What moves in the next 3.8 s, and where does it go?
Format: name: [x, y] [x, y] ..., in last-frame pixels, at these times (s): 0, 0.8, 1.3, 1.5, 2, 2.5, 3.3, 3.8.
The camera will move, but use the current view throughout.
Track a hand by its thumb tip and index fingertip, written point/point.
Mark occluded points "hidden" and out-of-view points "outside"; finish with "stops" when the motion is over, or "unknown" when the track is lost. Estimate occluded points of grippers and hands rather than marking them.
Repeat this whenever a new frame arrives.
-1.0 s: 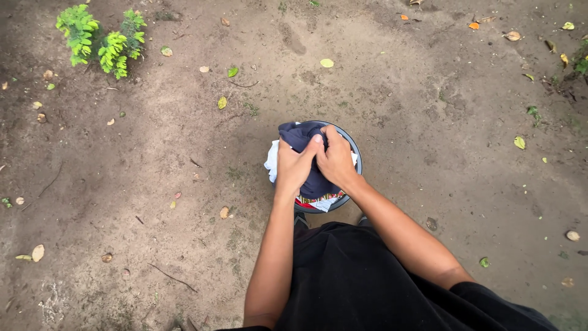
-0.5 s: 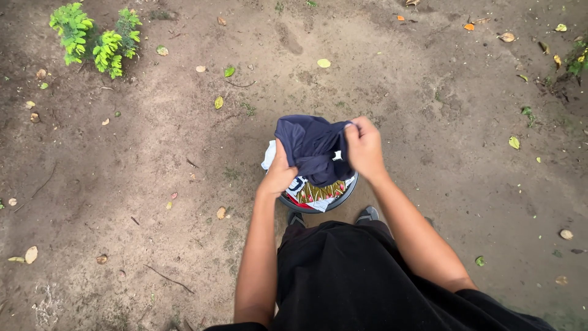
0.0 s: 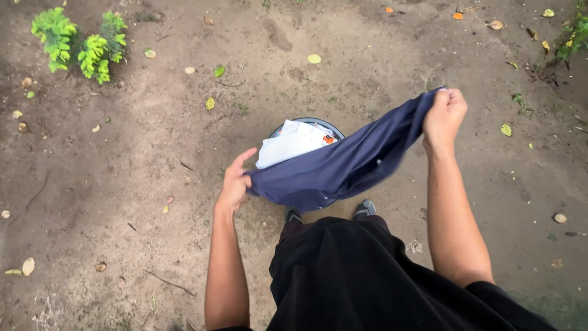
navy blue T-shirt: [342, 164] [322, 128] [315, 139] [318, 155] [312, 155] [308, 151] [305, 144] [311, 181]
left hand: [250, 186]/[256, 150] [323, 150]/[331, 103] [307, 131]/[308, 112] [309, 134]/[301, 124] [282, 109]/[276, 111] [243, 125]/[244, 113] [251, 137]/[255, 125] [290, 188]/[290, 183]
right hand: [443, 90]/[435, 100] [313, 148]/[338, 104] [324, 132]/[330, 125] [322, 128]/[328, 128] [341, 137]/[342, 125] [359, 125]/[347, 111] [345, 114]/[329, 105] [339, 175]/[334, 169]

